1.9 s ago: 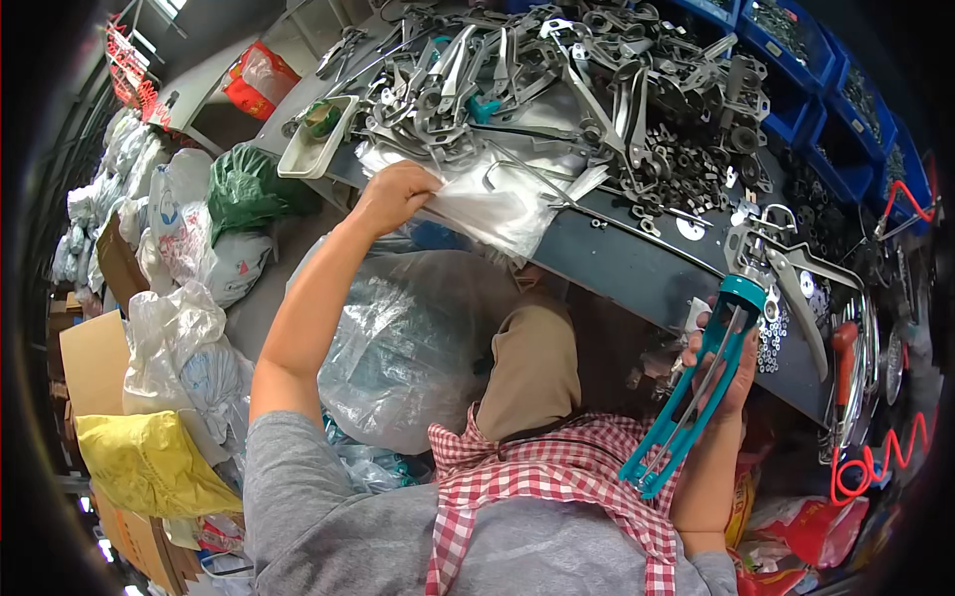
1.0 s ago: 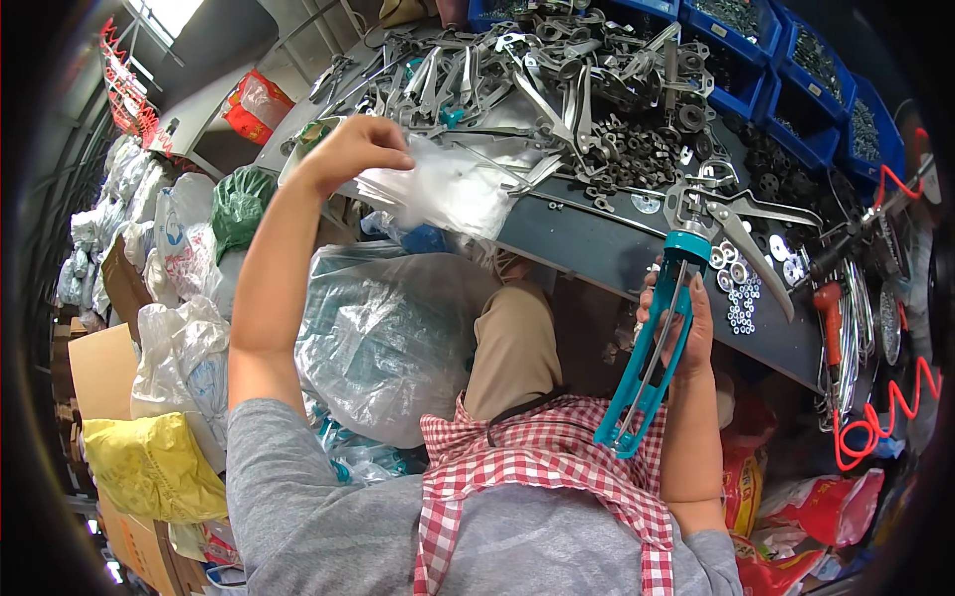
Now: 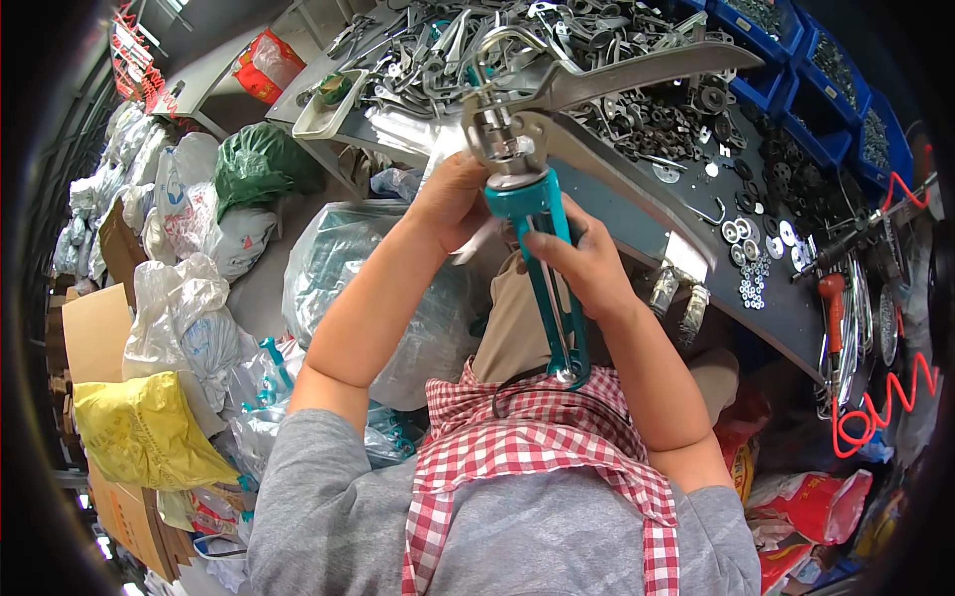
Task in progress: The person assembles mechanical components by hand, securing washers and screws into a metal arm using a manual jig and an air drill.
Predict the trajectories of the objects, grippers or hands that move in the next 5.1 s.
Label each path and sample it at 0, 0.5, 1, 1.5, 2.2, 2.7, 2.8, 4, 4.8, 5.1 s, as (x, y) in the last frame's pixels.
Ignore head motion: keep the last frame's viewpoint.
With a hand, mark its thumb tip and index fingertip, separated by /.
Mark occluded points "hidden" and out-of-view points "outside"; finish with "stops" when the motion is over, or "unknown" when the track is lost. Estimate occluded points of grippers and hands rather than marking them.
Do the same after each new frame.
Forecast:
teal caulking gun: (527, 206) (531, 246) (542, 258) (543, 264) (624, 251) (489, 255) (434, 263) hidden hidden hidden
clear plastic bag: (446, 149) (473, 165) (515, 205) (538, 193) (662, 173) (525, 192) (460, 215) hidden hidden hidden
metal caulking gun handle: hidden hidden hidden hidden hidden hidden hidden hidden (600, 72) (617, 58)
left hand: (502, 147)/(514, 149) (495, 83)/(500, 99) (566, 131)/(568, 118) (573, 125)/(569, 116) (554, 278)/(545, 279) (538, 355)/(510, 301) (477, 340)/(459, 303) (316, 268)/(308, 254) (584, 106)/(617, 95) (605, 56)/(624, 49)
right hand: (528, 243)/(521, 199) (525, 271)/(543, 235) (536, 269)/(562, 241) (536, 269)/(568, 239) (664, 229)/(609, 214) (504, 274)/(509, 221) (482, 317)/(473, 263) (856, 486)/(868, 472) (829, 458)/(829, 475) (814, 374)/(810, 377)

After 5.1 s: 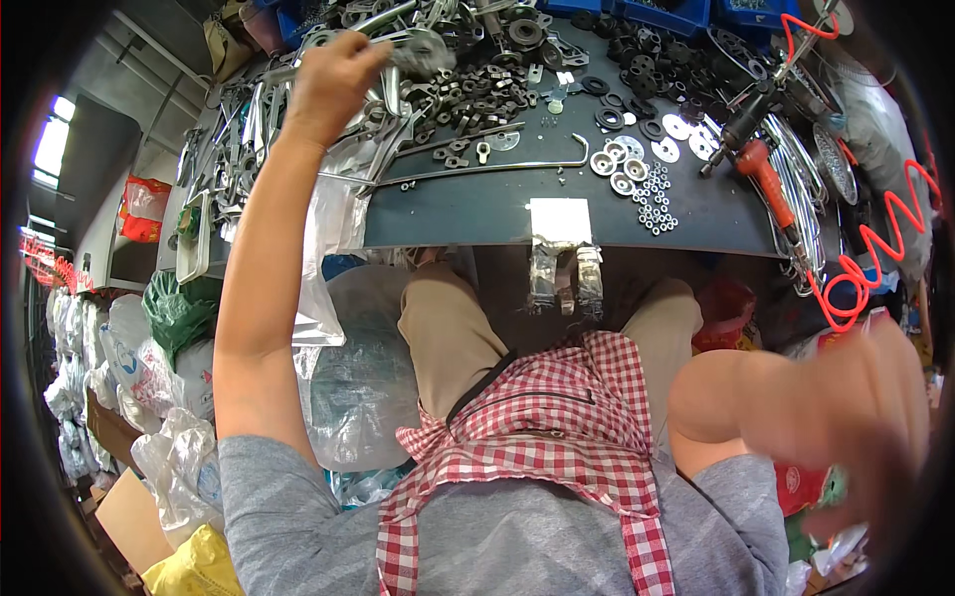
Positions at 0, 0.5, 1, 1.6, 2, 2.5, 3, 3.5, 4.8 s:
metal caulking gun handle: (391, 57) (375, 251) (464, 187) (438, 253) (448, 267) (446, 242) (450, 247) (443, 270) (541, 303)
small metal locking plate: hidden hidden hidden (572, 78) (565, 79) (531, 185) (450, 265) (440, 257) (554, 302)
left hand: (379, 63)/(392, 44) (346, 249)/(366, 216) (466, 247)/(463, 208) (433, 270)/(445, 251) (437, 270)/(457, 264) (438, 243)/(456, 234) (440, 252)/(453, 233) (444, 294)/(447, 253) (534, 355)/(529, 281)
right hand: (744, 328)/(734, 341) (556, 125)/(558, 117) (489, 255)/(494, 236) (576, 120)/(570, 90) (577, 110)/(569, 98) (543, 202)/(540, 178) (485, 292)/(483, 280) (544, 122)/(536, 111) (584, 290)/(589, 273)

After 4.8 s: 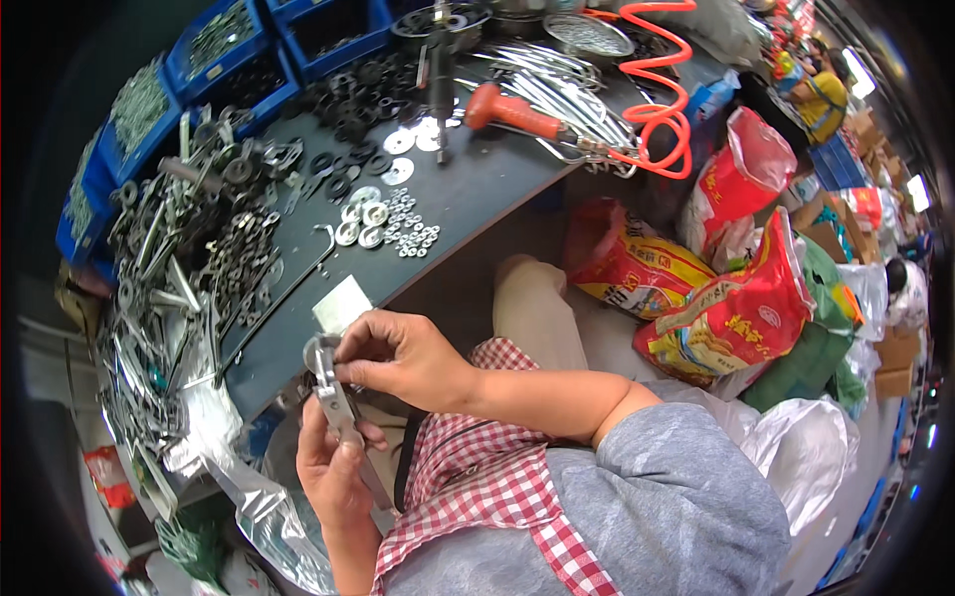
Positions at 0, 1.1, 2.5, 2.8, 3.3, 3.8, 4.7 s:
metal caulking gun handle: (334, 402) (378, 391) (266, 380) (270, 382) (269, 390) (308, 351) (282, 300)
small metal locking plate: (333, 399) (378, 400) (286, 385) (293, 385) hidden hidden hidden
hooked steel plunger rod: hidden (622, 263) (360, 363) (376, 367) (349, 374) (363, 353) (325, 316)
left hand: (349, 447)/(322, 389) (383, 445)/(381, 371) (309, 400)/(249, 375) (314, 406)/(263, 378) (321, 421)/(268, 380) (345, 392)/(305, 344) (301, 349)/(278, 290)
right hand: (346, 375)/(343, 358) (614, 285)/(590, 291) (412, 376)/(409, 363) (420, 370)/(421, 377) (386, 373)/(387, 367) (365, 357)/(367, 363) (348, 324)/(337, 321)

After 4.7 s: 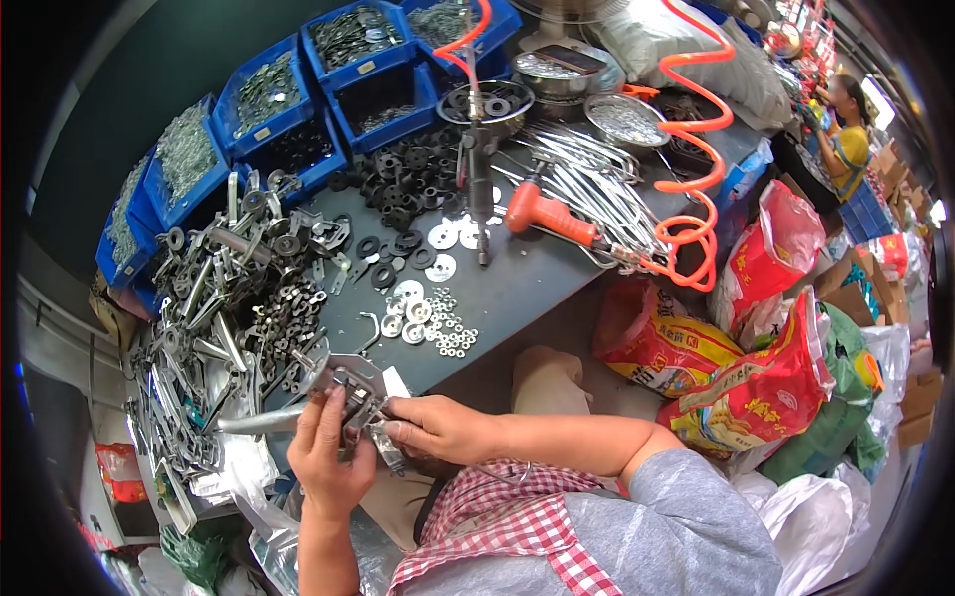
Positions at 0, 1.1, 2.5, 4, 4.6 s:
metal caulking gun handle: (336, 395) (290, 341) (288, 350) (281, 339) (265, 446)
hooked steel plunger rod: (373, 410) (335, 386) hidden (341, 389) (364, 490)
bunch of coil springs: hidden (449, 29) (462, 39) (515, 15) (483, 206)
left hand: (349, 435)/(333, 389) (295, 378)/(283, 340) (296, 369)/(283, 339) (288, 369)/(272, 330) (292, 466)/(258, 443)
right hand: (394, 420)/(383, 413) (456, 51)/(450, 28) (467, 66)/(462, 41) (512, 6)/(515, 7) (500, 179)/(497, 174)

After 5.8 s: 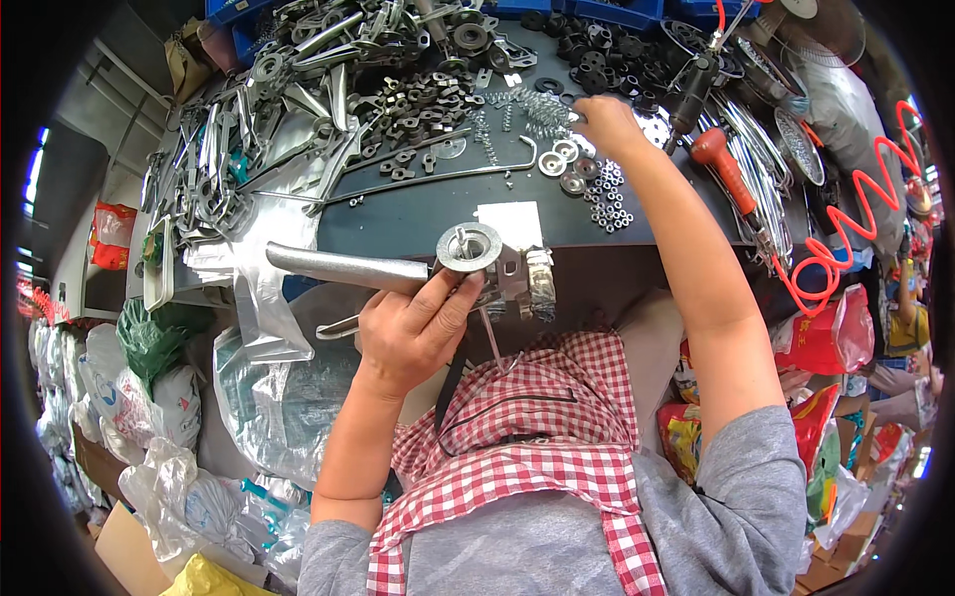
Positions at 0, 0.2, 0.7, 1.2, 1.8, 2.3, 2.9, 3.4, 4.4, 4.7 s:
metal caulking gun handle: (440, 271) (445, 275) (460, 280) (471, 272) (521, 289) (507, 302) (484, 327) (484, 316) (505, 306) (508, 312)
hooked steel plunger rod: (491, 335) (493, 339) (501, 341) (499, 339) (545, 366) (556, 379) (519, 341) (517, 338) hidden hidden
single coil spring: hidden hidden hidden (538, 194) (577, 255) (547, 267) (509, 298) (509, 284) (519, 279) (515, 278)
left hand: (455, 300)/(479, 275) (457, 307)/(481, 283) (468, 313)/(501, 289) (469, 298)/(502, 282) (525, 314)/(561, 299) (500, 341)/(544, 305) (495, 358)/(515, 321) (489, 352)/(510, 308) (527, 349)/(522, 341) (532, 366)/(528, 344)
right hand: (577, 127)/(577, 113) (582, 126)/(587, 118) (493, 115)/(508, 104) (551, 208)/(543, 118) (600, 302)/(596, 275) (539, 347)/(536, 323) (519, 345)/(513, 327) (521, 343)/(515, 327) (565, 266)/(566, 265) (593, 125)/(603, 110)

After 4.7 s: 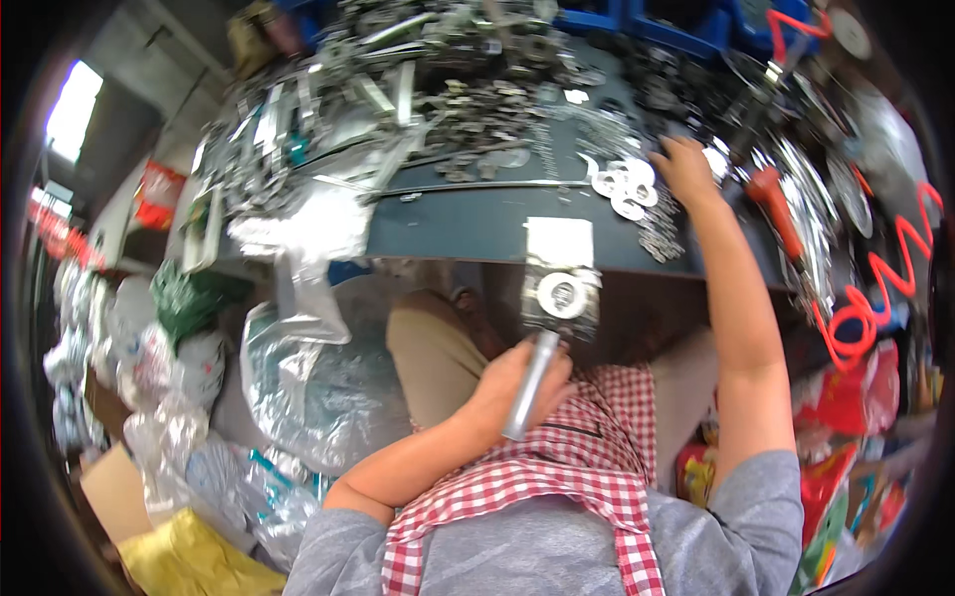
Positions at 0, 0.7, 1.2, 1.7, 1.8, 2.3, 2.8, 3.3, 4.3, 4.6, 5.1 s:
metal caulking gun handle: (549, 328) (545, 328) (545, 328) (545, 328) (545, 328) (545, 328) (545, 328) (545, 328) (534, 345) stops
black ring washer: (667, 146) (671, 212) (646, 209) (667, 223) (664, 221) (666, 219) (627, 243) (561, 298) hidden hidden hidden
teal caulking gun barrel frame: (297, 148) (297, 148) (275, 128) (256, 111) (249, 110) (216, 88) (329, 389) (414, 402) (591, 197) (500, 197) (499, 214)
left hand: (564, 385)/(564, 362) (287, 153)/(264, 156) (297, 145)/(285, 144) (228, 82)/(221, 95) (217, 79)/(214, 91) (141, 59)/(155, 55) (224, 257)/(241, 294) (397, 419)/(418, 364) (441, 224)/(617, 189) (565, 328)/(549, 275) (563, 330)/(543, 259)
right hand: (653, 151)/(664, 138) (684, 213)/(675, 206) (664, 213)/(656, 213) (683, 227)/(676, 226) (680, 226)/(674, 227) (684, 223)/(677, 224) (646, 243)/(640, 233) (566, 307)/(586, 264) (539, 327)/(563, 270) (544, 323)/(570, 274) (692, 122)/(697, 111)

